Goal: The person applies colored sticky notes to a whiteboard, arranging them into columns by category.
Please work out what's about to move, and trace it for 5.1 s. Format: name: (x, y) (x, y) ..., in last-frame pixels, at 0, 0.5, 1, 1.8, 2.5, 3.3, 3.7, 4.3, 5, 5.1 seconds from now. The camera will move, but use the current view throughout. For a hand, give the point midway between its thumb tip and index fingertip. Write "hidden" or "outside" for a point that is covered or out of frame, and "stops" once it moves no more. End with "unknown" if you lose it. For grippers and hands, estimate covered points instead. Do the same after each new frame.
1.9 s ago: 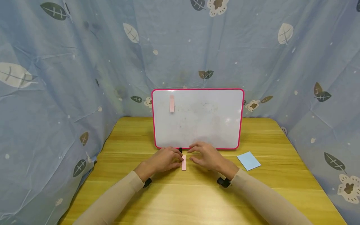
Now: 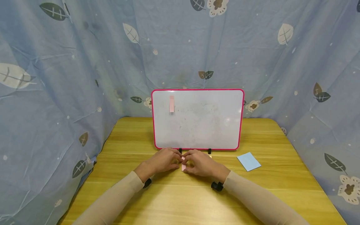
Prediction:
pink sticky note strip: (183, 164) (183, 164) (184, 163) (185, 160) (186, 157) (187, 154) (187, 152) (188, 146) (187, 134) (187, 133)
right hand: (182, 169) (182, 169) (182, 165) (185, 158) (187, 154) (188, 151) (188, 150) (190, 145) (187, 135) (187, 134)

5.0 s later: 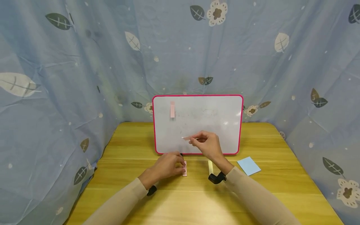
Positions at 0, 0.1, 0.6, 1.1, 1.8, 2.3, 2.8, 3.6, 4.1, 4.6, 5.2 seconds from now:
pink sticky note strip: (188, 138) (188, 138) (188, 133) (185, 130) (180, 128) (176, 127) (174, 126) stops
left hand: (183, 169) (183, 166) (179, 147) (169, 128) (163, 115) (164, 113) (164, 113) (165, 113) (165, 112) (166, 109) (166, 109)
right hand: (188, 139) (188, 138) (190, 136) (187, 134) (180, 133) (176, 132) (174, 131) stops

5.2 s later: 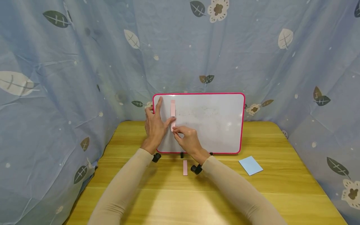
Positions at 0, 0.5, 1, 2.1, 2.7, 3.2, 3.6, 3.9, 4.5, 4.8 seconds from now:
left hand: (166, 107) (166, 109) (166, 111) (165, 114) (168, 121) (174, 134) (180, 148) (182, 161) (182, 170) (181, 172)
right hand: (172, 132) (172, 132) (171, 132) (174, 134) (177, 136) (181, 139) (184, 143) (186, 146) (188, 154) (187, 158)

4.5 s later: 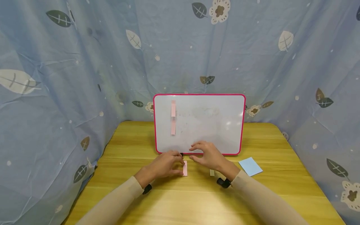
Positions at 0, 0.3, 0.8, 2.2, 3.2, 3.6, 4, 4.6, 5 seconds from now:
pink sticky note strip: (185, 168) (185, 168) (185, 168) (185, 170) (186, 165) (186, 161) (188, 158) (188, 156) (188, 152)
right hand: (188, 155) (187, 159) (185, 164) (183, 173) (184, 166) (187, 161) (188, 157) (189, 153) (189, 151)

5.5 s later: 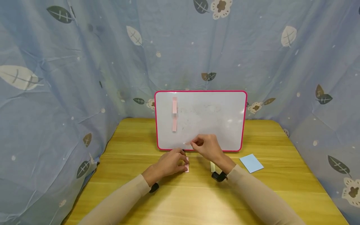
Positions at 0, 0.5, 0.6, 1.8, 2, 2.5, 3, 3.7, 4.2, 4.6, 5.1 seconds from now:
pink sticky note strip: (189, 144) (188, 139) (188, 138) (183, 138) (181, 138) (178, 138) (176, 139) stops
left hand: (186, 167) (181, 150) (178, 146) (165, 127) (165, 126) (165, 123) stops
right hand: (189, 144) (189, 142) (190, 142) (183, 144) (181, 144) (177, 145) (175, 145) stops

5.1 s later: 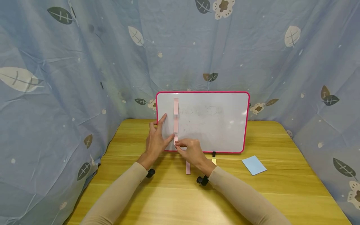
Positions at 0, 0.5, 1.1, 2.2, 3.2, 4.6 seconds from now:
left hand: (168, 125) (170, 124) (170, 124) (170, 126) (169, 128) (197, 152)
right hand: (174, 146) (173, 147) (173, 147) (174, 147) (183, 147) (206, 149)

